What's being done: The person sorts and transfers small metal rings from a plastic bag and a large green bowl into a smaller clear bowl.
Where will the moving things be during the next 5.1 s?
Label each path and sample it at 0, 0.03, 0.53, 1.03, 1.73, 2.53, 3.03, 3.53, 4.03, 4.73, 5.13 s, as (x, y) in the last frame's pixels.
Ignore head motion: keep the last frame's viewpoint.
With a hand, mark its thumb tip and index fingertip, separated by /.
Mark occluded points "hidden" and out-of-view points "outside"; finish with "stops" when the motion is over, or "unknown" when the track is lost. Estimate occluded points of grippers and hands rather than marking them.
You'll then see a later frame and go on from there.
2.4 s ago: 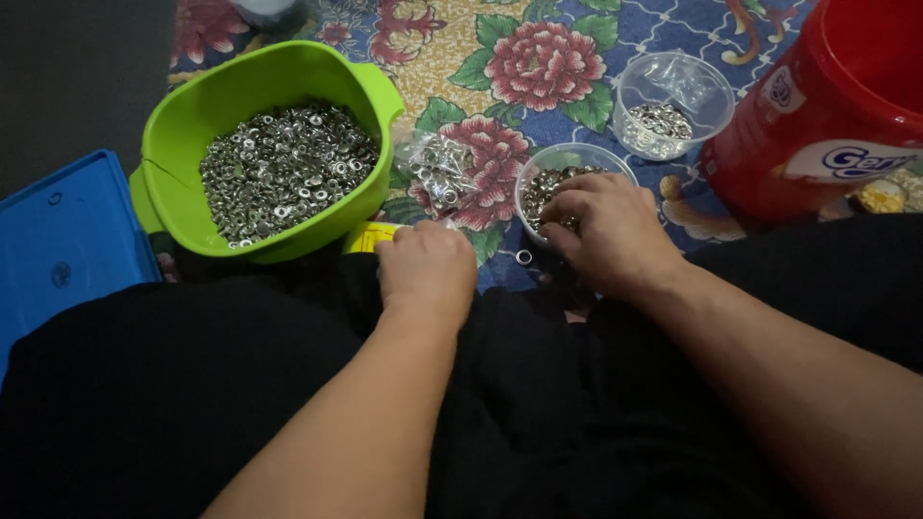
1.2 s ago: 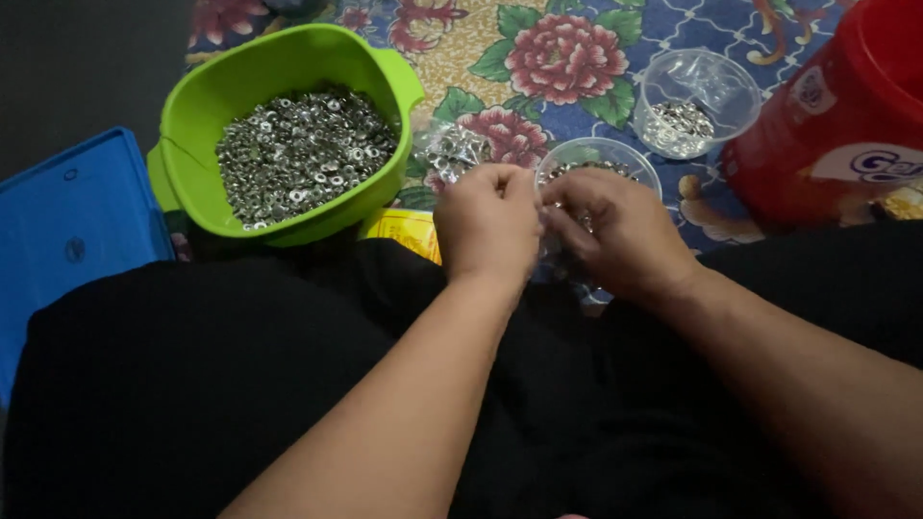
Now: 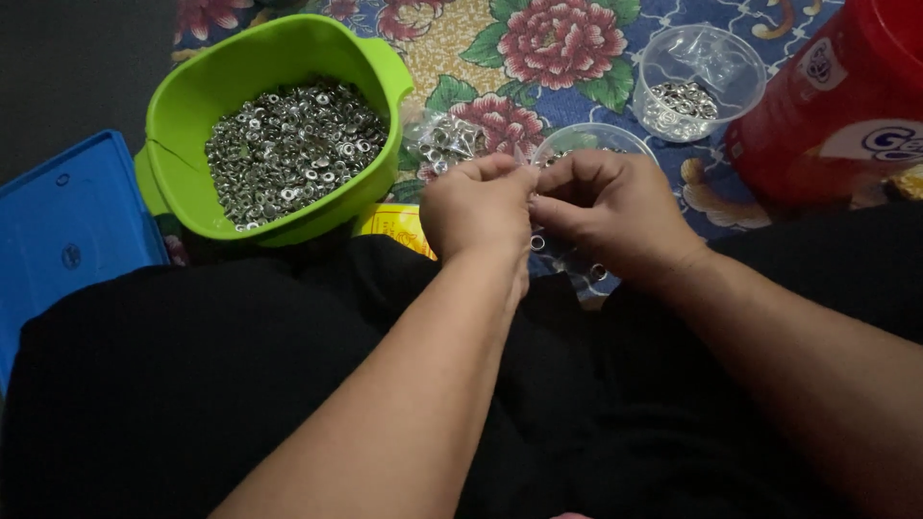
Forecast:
small clear plastic bag: (532, 166) (533, 166) (533, 172) (531, 165) (539, 174) (525, 177) (523, 174) (536, 176) (525, 188) (528, 186) (505, 206)
left hand: (521, 173)/(503, 163) (523, 174)/(507, 165) (524, 169)/(513, 167) (533, 164)/(525, 177) (541, 172)/(533, 179) (501, 193)/(507, 177) (506, 184)/(513, 170) (542, 210)/(542, 131) (515, 207)/(524, 185) (524, 203)/(528, 193) (522, 219)/(507, 189)
right hand: (526, 209)/(531, 187) (525, 209)/(532, 188) (538, 197)/(535, 197) (537, 198)/(534, 196) (558, 172)/(546, 183) (550, 191)/(544, 176) (549, 199)/(546, 196) (526, 189)/(535, 167) (516, 216)/(528, 188) (525, 205)/(537, 208) (569, 202)/(569, 168)

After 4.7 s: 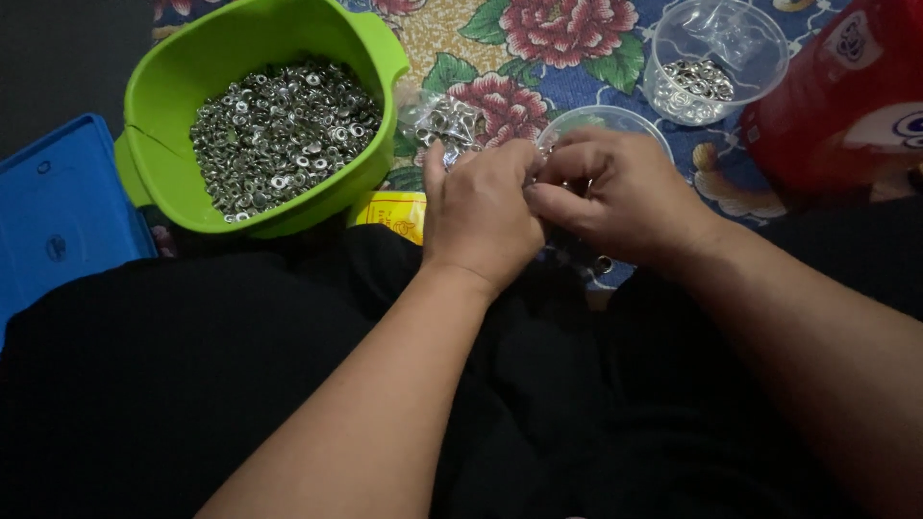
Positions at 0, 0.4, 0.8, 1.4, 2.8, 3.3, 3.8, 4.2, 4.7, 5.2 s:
small clear plastic bag: (534, 176) (508, 197) (517, 188) (523, 181) (534, 203) (540, 200) hidden hidden hidden (536, 182)
clear bowl full of metal rings: (606, 166) (606, 166) (606, 166) (617, 201) (607, 202) stops
handful of small metal rings: hidden hidden hidden (598, 239) (611, 167) hidden hidden hidden hidden (572, 182)
left hand: (528, 194)/(533, 184) (527, 211)/(512, 179) (528, 210)/(514, 173) (528, 199)/(514, 161) (536, 228)/(526, 193) (550, 218)/(534, 195) (547, 229)/(545, 180) (523, 218)/(520, 182) (544, 223)/(538, 187) (547, 213)/(531, 151)
right hand: (531, 196)/(542, 200) (576, 193)/(576, 157) (582, 200)/(570, 171) (586, 263)/(595, 249) (615, 142)/(606, 141) (555, 190)/(570, 170) (522, 213)/(531, 194) (508, 223)/(520, 208) (522, 211)/(528, 199) (566, 160)/(551, 147)

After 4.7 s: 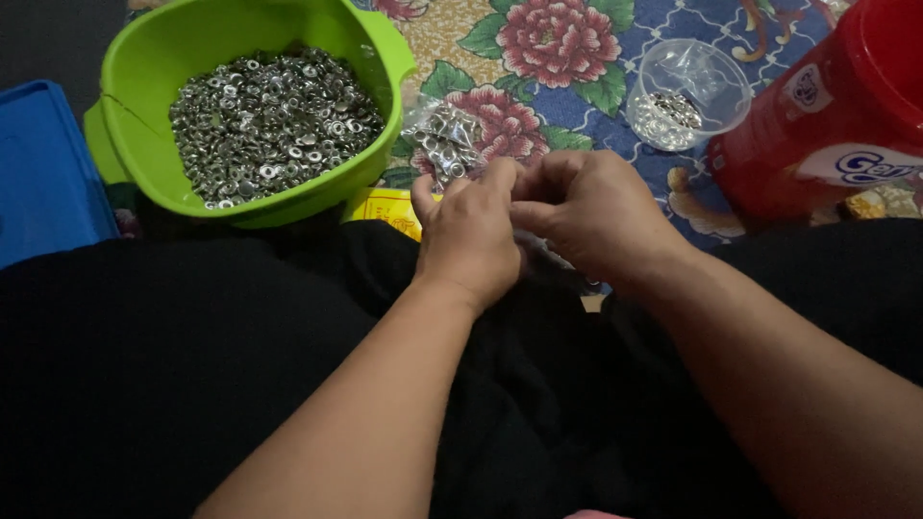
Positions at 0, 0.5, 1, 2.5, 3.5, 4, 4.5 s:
handful of small metal rings: hidden (557, 191) (542, 182) hidden hidden hidden (548, 161)
left hand: (518, 230)/(514, 195) (522, 220)/(512, 160) (543, 196)/(516, 145) (528, 220)/(513, 162) (528, 212)/(515, 158) (521, 220)/(511, 165) (516, 218)/(505, 159)
right hand: (504, 217)/(509, 205) (553, 170)/(538, 156) (554, 158)/(529, 144) (538, 191)/(521, 184) (534, 167)/(521, 148) (567, 210)/(559, 196) (556, 177)/(550, 154)

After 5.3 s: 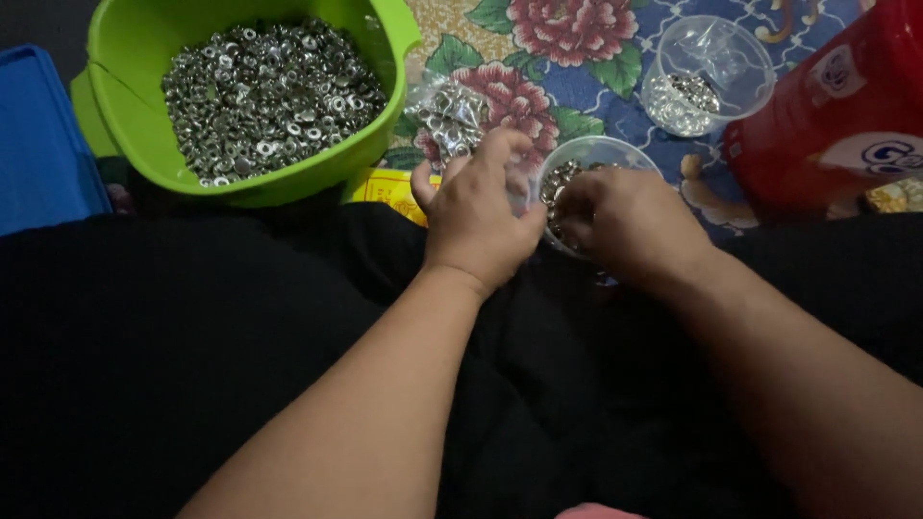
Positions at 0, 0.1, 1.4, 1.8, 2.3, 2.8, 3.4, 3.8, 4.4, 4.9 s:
small clear plastic bag: (521, 187) (522, 187) (527, 189) (528, 189) (528, 185) (540, 168) (563, 125) (561, 139) (545, 107) (505, 137)
left hand: (531, 207)/(524, 154) (533, 210)/(526, 158) (536, 216)/(532, 161) (538, 220)/(533, 163) (532, 204)/(531, 154) (527, 204)/(514, 119) (531, 112)/(537, 111) (549, 144)/(551, 140) (613, 117)/(559, 82) (466, 76)/(500, 102)
right hand: (569, 230)/(561, 215) (575, 223)/(565, 209) (580, 204)/(576, 189) (573, 221)/(560, 195) (558, 184)/(545, 174) (592, 148)/(598, 140) (610, 134)/(596, 119) (577, 158)/(560, 146) (579, 156)/(585, 166) (556, 145)/(551, 164)

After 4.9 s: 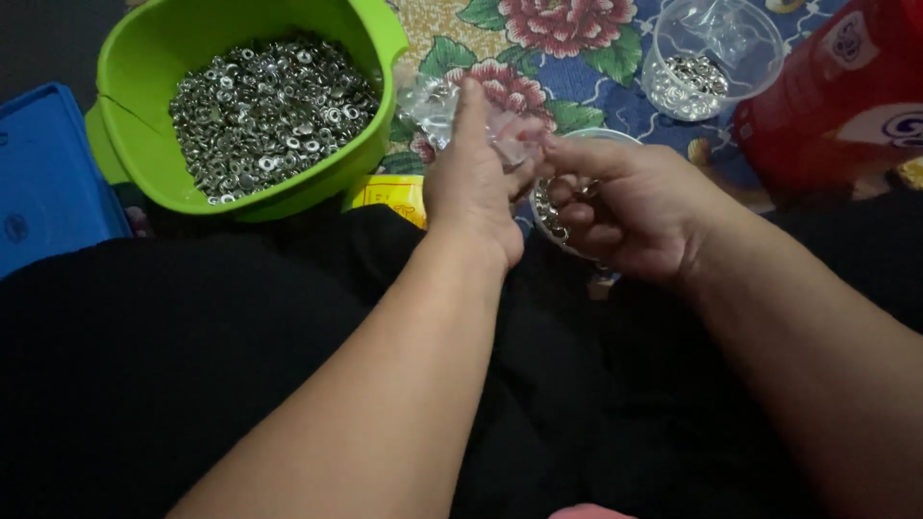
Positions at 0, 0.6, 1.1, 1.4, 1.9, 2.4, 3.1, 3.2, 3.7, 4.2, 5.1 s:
small clear plastic bag: (508, 140) (541, 161) (545, 180) (543, 163) (537, 157) (539, 161) (539, 167) stops
handful of small metal rings: hidden hidden hidden (608, 159) (594, 150) (559, 153) hidden hidden hidden hidden (561, 140)
left hand: (464, 85)/(502, 105) (520, 162)/(494, 97) (549, 191)/(539, 164) (542, 184)/(533, 139) (545, 182)/(532, 117) (558, 186)/(536, 126) (553, 191)/(532, 127) (563, 190)/(540, 121) (566, 185)/(535, 116) (547, 188)/(527, 107) (560, 196)/(531, 109)
right hand: (559, 145)/(556, 164) (579, 161)/(569, 174) (558, 171)/(552, 177) (633, 137)/(603, 115) (609, 131)/(569, 114) (573, 147)/(554, 132) (569, 144)/(557, 132) (549, 152)/(532, 140) (561, 148)/(537, 125) (585, 144)/(581, 119) (577, 136)/(577, 119)

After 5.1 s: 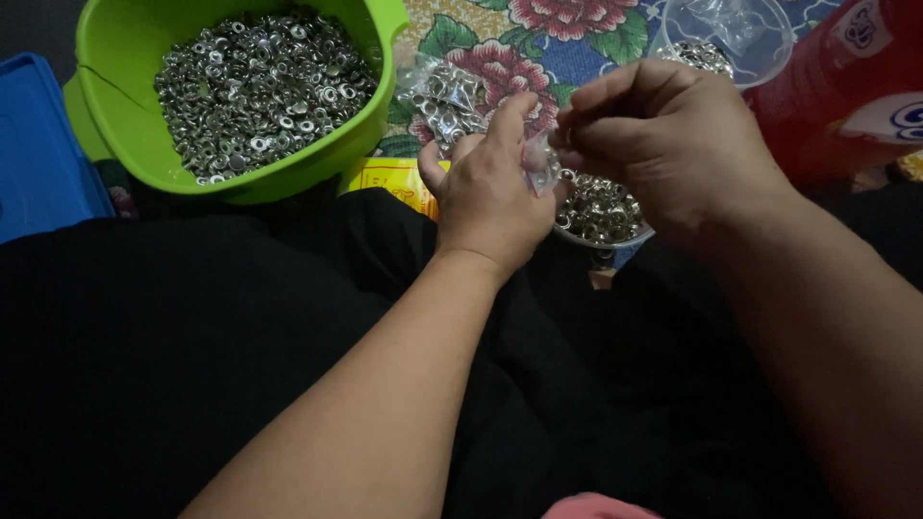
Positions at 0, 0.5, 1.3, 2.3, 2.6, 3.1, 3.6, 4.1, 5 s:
handful of small metal rings: (564, 133) hidden hidden hidden hidden (548, 149) (559, 141) (569, 134) hidden
left hand: (558, 191)/(531, 100) (555, 182)/(525, 97) (545, 181)/(522, 97) (550, 192)/(523, 102) (550, 189)/(523, 102) (547, 193)/(519, 96) (545, 191)/(518, 94) (551, 188)/(530, 120) (559, 186)/(526, 142)
right hand: (580, 128)/(581, 111) (590, 142)/(577, 117) (603, 179)/(585, 158) (613, 139)/(596, 119) (589, 141)/(587, 135) (553, 132)/(539, 143) (567, 132)/(552, 124) (579, 159)/(578, 143) (583, 175)/(526, 131)

